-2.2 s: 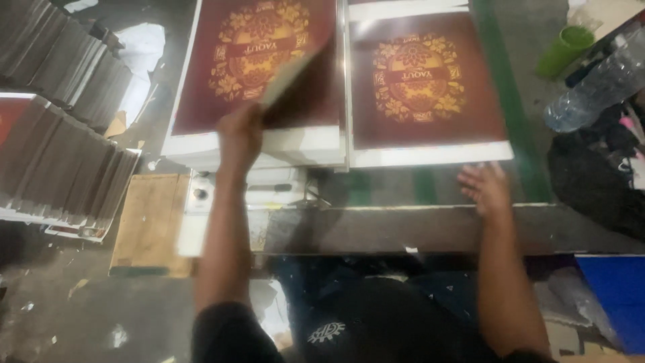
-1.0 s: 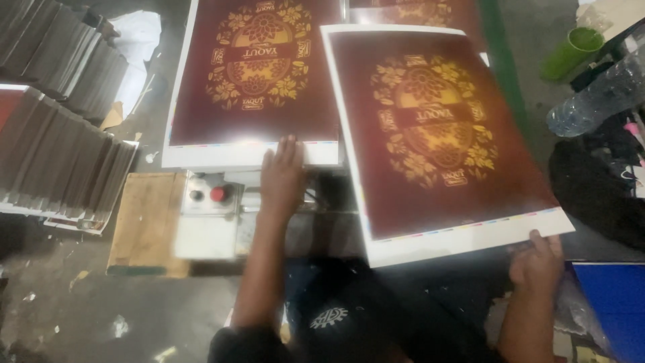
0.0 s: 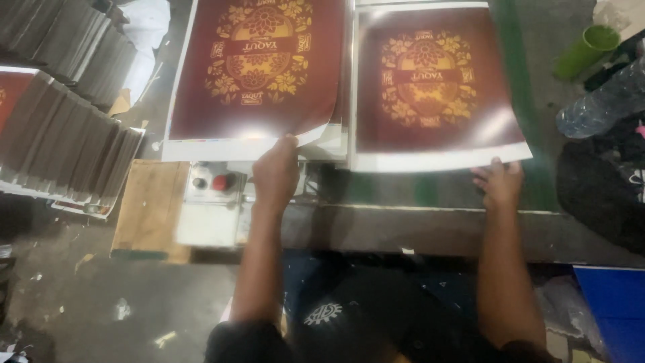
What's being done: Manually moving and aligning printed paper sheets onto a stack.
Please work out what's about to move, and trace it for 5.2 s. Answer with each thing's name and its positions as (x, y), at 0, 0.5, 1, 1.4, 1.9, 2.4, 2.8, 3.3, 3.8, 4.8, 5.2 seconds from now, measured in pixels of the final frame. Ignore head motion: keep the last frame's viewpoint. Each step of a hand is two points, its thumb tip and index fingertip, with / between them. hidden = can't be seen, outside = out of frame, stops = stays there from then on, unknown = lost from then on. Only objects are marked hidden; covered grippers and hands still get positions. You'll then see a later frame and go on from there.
maroon and gold printed sheet: (428, 78) (464, 29) (464, 29) (464, 29) hidden hidden hidden hidden hidden hidden hidden
maroon and gold printed sheet: (260, 48) (300, 73) (389, 85) (446, 118) (437, 108) (456, 53) (456, 53) (456, 53) (456, 53) hidden hidden
maroon and gold printed sheet: hidden (262, 38) (262, 38) (262, 38) (274, 49) (298, 76) (364, 77) (443, 129) (434, 127) (430, 56) (428, 9)
maroon and gold printed sheet: hidden hidden hidden hidden hidden (250, 41) (250, 41) (250, 41) (268, 44) (382, 85) (449, 123)
left hand: (290, 147)/(294, 143) (372, 180)/(367, 172) (340, 157)/(340, 143) (311, 149)/(303, 115) (304, 127)/(306, 129) (367, 182)/(360, 177) (395, 192)/(395, 178) (306, 150)/(298, 115) (286, 126)/(289, 123) (371, 179)/(376, 168) (307, 155)/(301, 119)
right hand: (496, 158)/(501, 151) (411, 187)/(407, 173) (496, 195)/(494, 190) (539, 230)/(543, 215) (510, 193)/(512, 187) (452, 186)/(452, 176) (459, 194)/(449, 191) (550, 235)/(554, 221) (514, 226)/(516, 217) (470, 213)/(470, 203) (552, 243)/(548, 240)

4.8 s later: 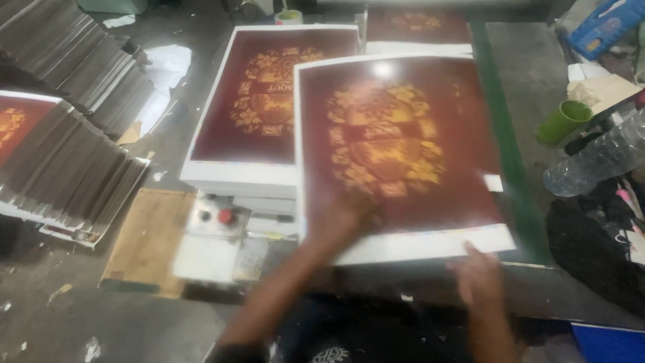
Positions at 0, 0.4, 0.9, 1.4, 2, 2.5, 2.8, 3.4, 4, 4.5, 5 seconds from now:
maroon and gold printed sheet: (424, 112) (422, 77) (422, 77) (422, 77) hidden hidden hidden hidden hidden hidden hidden
maroon and gold printed sheet: (383, 133) (441, 170) (446, 196) (428, 162) (447, 121) (447, 121) (447, 121) (447, 121) hidden hidden hidden
maroon and gold printed sheet: (264, 89) (264, 89) (296, 88) (297, 117) (350, 150) (401, 159) (442, 177) (438, 178) (455, 126) stops
maroon and gold printed sheet: hidden hidden hidden hidden (281, 89) (281, 89) (281, 89) (299, 106) (316, 128) (380, 145) (447, 180)
left hand: (370, 216)/(375, 206) (311, 192)/(308, 159) (289, 160)/(291, 155) (300, 195)/(305, 191) (402, 247)/(399, 240) (323, 190)/(322, 176) (305, 185)/(303, 161) (305, 182)/(306, 181) (363, 235)/(360, 230) (336, 200)/(334, 187) (306, 184)/(302, 168)
right hand: (462, 257)/(462, 247) (542, 291)/(538, 288) (540, 308)/(546, 297) (494, 250)/(494, 244) (414, 252)/(405, 240) (510, 268)/(510, 258) (545, 299)/(545, 287) (511, 289)/(513, 282) (454, 255)/(455, 244) (471, 271)/(472, 259) (531, 321)/(531, 312)

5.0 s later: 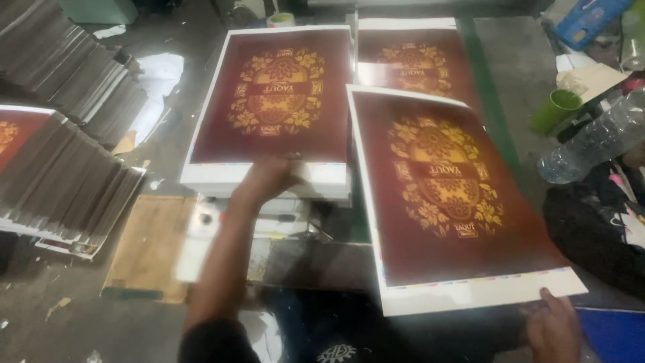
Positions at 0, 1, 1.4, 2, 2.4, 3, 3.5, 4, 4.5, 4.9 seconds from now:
maroon and gold printed sheet: (439, 170) (427, 138) (452, 63) (452, 63) (452, 63) hidden hidden hidden hidden hidden
maroon and gold printed sheet: (276, 89) (291, 89) (292, 78) (384, 128) (448, 148) (434, 134) (438, 98) (438, 98) hidden hidden
maroon and gold printed sheet: hidden hidden hidden (288, 84) (288, 84) (295, 85) (282, 88) (342, 121) (425, 155) (438, 172)
maroon and gold printed sheet: hidden hidden hidden hidden hidden hidden hidden (244, 105) (291, 98) (286, 99)
left hand: (303, 181)/(299, 166) (302, 179)/(302, 178) (293, 145)/(294, 141) (354, 213)/(351, 201) (321, 193)/(308, 167) (310, 183)/(309, 182) (280, 142)/(283, 143) (409, 246)/(406, 225) (326, 210)/(313, 175) (292, 176)/(293, 168)
right hand: (530, 307)/(530, 298) (487, 225)/(486, 224) (456, 237)/(455, 227) (470, 244)/(470, 237) (529, 275)/(529, 264) (498, 245)/(498, 238) (478, 239)/(478, 231) (428, 231)/(421, 233) (538, 269)/(540, 256) (543, 281)/(546, 267)

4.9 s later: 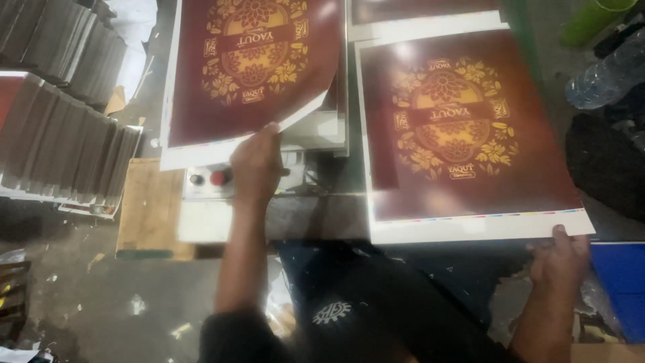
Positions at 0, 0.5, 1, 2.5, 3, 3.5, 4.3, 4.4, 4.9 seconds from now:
maroon and gold printed sheet: (447, 115) (429, 79) (433, 39) hidden hidden hidden hidden hidden hidden
maroon and gold printed sheet: (255, 42) (252, 41) (294, 63) (437, 103) (447, 15) (447, 15) (447, 15) (447, 15) hidden
maroon and gold printed sheet: hidden hidden (181, 71) (263, 37) (283, 67) (365, 81) (455, 120) (453, 119) (451, 87)
maroon and gold printed sheet: hidden hidden hidden hidden (180, 66) (180, 66) (259, 16) (259, 15) (262, 32)
left hand: (277, 136)/(276, 128) (283, 138)/(286, 134) (369, 177)/(366, 176) (291, 126)/(295, 123) (362, 176)/(356, 171) (365, 178)/(368, 162) (277, 97)/(282, 96) (270, 90)/(275, 87) (310, 142)/(296, 136)
right hand: (557, 225)/(563, 210) (519, 170)/(520, 163) (431, 186)/(428, 171) (498, 201)/(499, 194) (454, 189)/(449, 180) (486, 190)/(482, 176) (544, 223)/(546, 214) (538, 222)/(539, 214) (512, 175)/(512, 171)

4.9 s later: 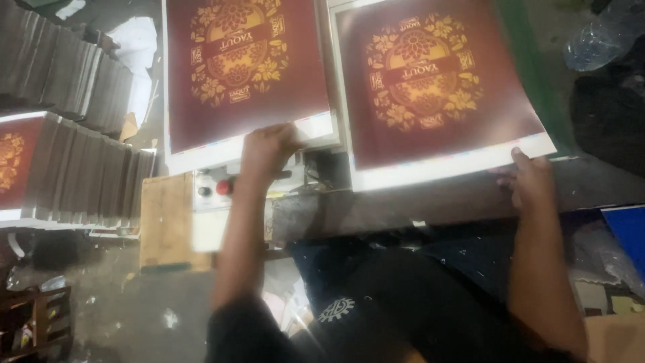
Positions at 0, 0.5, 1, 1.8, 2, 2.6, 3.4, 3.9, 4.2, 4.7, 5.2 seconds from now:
maroon and gold printed sheet: (419, 73) (425, 14) (425, 14) (425, 14) hidden hidden hidden hidden hidden hidden hidden
maroon and gold printed sheet: (236, 46) (243, 40) (237, 49) (322, 49) (396, 54) (440, 65) outside outside outside hidden hidden
maroon and gold printed sheet: hidden hidden hidden (208, 71) (250, 58) (229, 70) (213, 69) (297, 38) (349, 59) (366, 71) (339, 37)
left hand: (303, 145)/(288, 140) (299, 140)/(294, 130) (281, 128)/(280, 129) (396, 190)/(400, 171) (345, 164)/(339, 141) (260, 165)/(260, 154) (264, 169)/(267, 159) (376, 174)/(373, 153) (325, 145)/(290, 117) (304, 142)/(287, 126) (298, 140)/(280, 132)
right hand: (516, 151)/(516, 148) (505, 176)/(509, 164) (462, 176)/(459, 161) (413, 161)/(405, 159) (502, 164)/(505, 156) (534, 150)/(540, 138) (470, 48)/(469, 51) (422, 148)/(418, 149) (487, 161)/(484, 157) (481, 131)/(484, 127) (471, 102)/(473, 98)

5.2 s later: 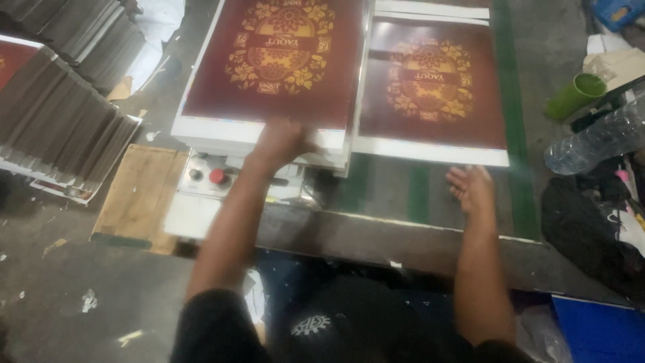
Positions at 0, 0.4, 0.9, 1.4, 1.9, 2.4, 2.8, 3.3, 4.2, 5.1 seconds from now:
maroon and gold printed sheet: (281, 42) (290, 37) (388, 82) (441, 133) (428, 103) (451, 47) (451, 47) (451, 47) hidden hidden
maroon and gold printed sheet: hidden hidden (277, 41) (277, 41) (284, 42) (291, 42) (356, 81) (440, 130) (430, 94) (466, 44)
maroon and gold printed sheet: hidden hidden hidden hidden hidden hidden (249, 43) (249, 43) (284, 41) (384, 96)
left hand: (319, 148)/(304, 135) (322, 115)/(325, 112) (343, 169)/(348, 154) (303, 151)/(299, 142) (301, 147)/(294, 123) (308, 120)/(311, 116) (394, 206)/(391, 189) (309, 151)/(304, 121) (297, 125)/(301, 123) (356, 166)/(358, 161)
right hand: (469, 165)/(470, 163) (420, 194)/(415, 182) (465, 198)/(465, 196) (513, 236)/(517, 227) (496, 181)/(498, 179) (443, 190)/(444, 181) (429, 196)/(427, 190) (519, 244)/(524, 233) (486, 174)/(490, 172) (476, 209)/(480, 193)

